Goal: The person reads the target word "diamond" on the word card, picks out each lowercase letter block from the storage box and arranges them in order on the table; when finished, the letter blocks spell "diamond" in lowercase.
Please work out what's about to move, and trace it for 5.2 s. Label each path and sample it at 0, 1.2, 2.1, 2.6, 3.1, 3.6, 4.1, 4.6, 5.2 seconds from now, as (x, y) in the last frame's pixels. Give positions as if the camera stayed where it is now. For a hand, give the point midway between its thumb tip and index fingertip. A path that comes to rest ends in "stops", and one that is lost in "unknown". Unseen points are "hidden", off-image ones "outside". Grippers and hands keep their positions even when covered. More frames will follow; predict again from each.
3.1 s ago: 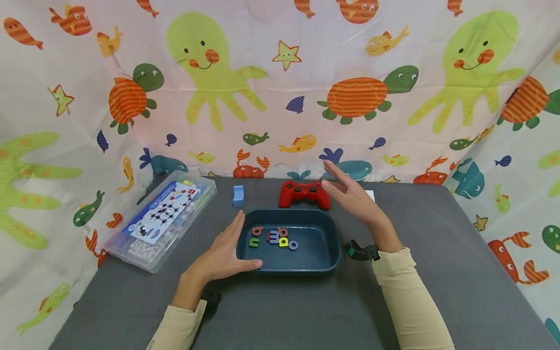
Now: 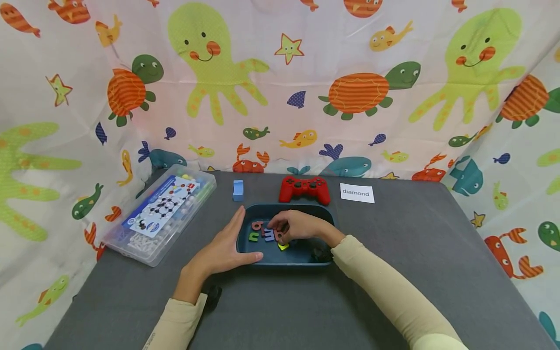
pink letter d block: (279, 235) (281, 238) (301, 216) (321, 211) (330, 210) (338, 205) (347, 205) (351, 210) (353, 217)
right hand: (276, 233) (278, 232) (300, 209) (322, 205) (332, 206) (339, 202) (348, 200) (350, 207) (351, 214)

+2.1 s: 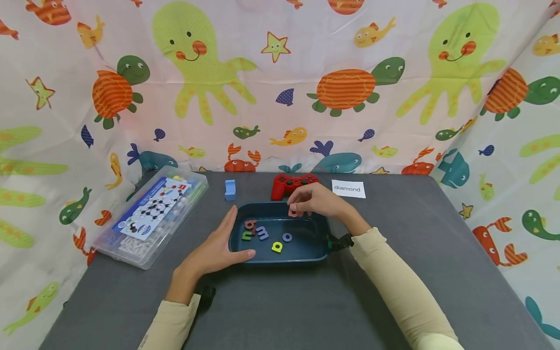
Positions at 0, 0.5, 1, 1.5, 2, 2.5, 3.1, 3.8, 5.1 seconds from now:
pink letter d block: (293, 213) (313, 208) (322, 205) (329, 201) (338, 200) (342, 205) (345, 212) stops
right hand: (292, 206) (314, 202) (323, 202) (330, 198) (339, 195) (342, 203) (343, 209) (344, 207) (348, 212)

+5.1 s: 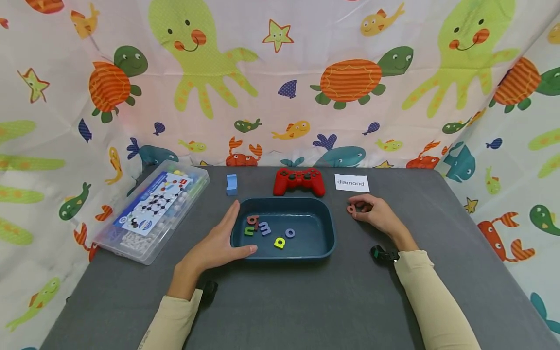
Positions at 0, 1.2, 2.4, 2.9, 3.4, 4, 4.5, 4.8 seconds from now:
right hand: (351, 207) (329, 166) (256, 201) (254, 222) (257, 226) (260, 232) (259, 233) (255, 229)

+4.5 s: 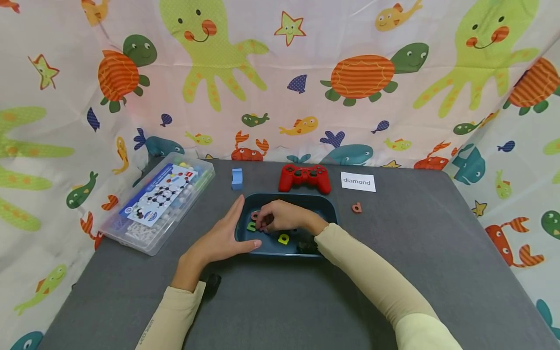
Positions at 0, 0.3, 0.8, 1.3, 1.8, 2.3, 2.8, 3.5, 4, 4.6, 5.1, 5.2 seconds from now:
red letter i block: (260, 227) (255, 223) (257, 216) (261, 212) (288, 203) (315, 198) (336, 196) (355, 198) (362, 202) (363, 206) stops
right hand: (263, 228) (259, 224) (258, 214) (263, 209) (290, 201) (314, 196) (335, 195) (354, 198) (362, 201) (364, 206) stops

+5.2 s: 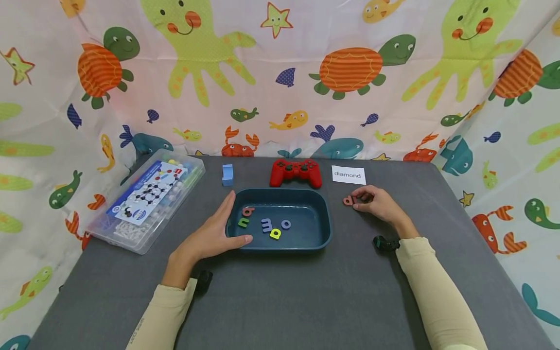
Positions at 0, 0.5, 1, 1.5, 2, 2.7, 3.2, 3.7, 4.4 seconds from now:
right hand: (354, 200) (355, 200) (355, 201) (355, 201) (355, 201) (363, 177) (355, 188) (354, 200) (356, 197)

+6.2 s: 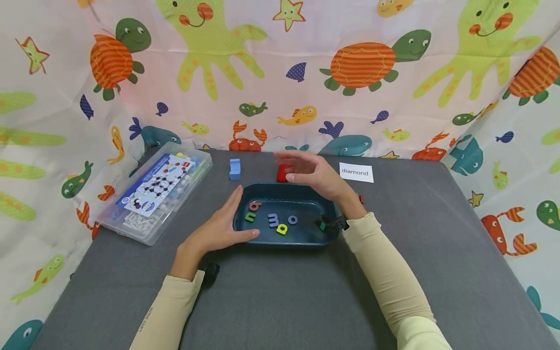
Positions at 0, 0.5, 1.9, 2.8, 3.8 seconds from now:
yellow letter a block: (282, 229) (282, 229) (281, 229) (278, 224) (291, 203)
right hand: (285, 166) (278, 201) (281, 228) (280, 225) (292, 204)

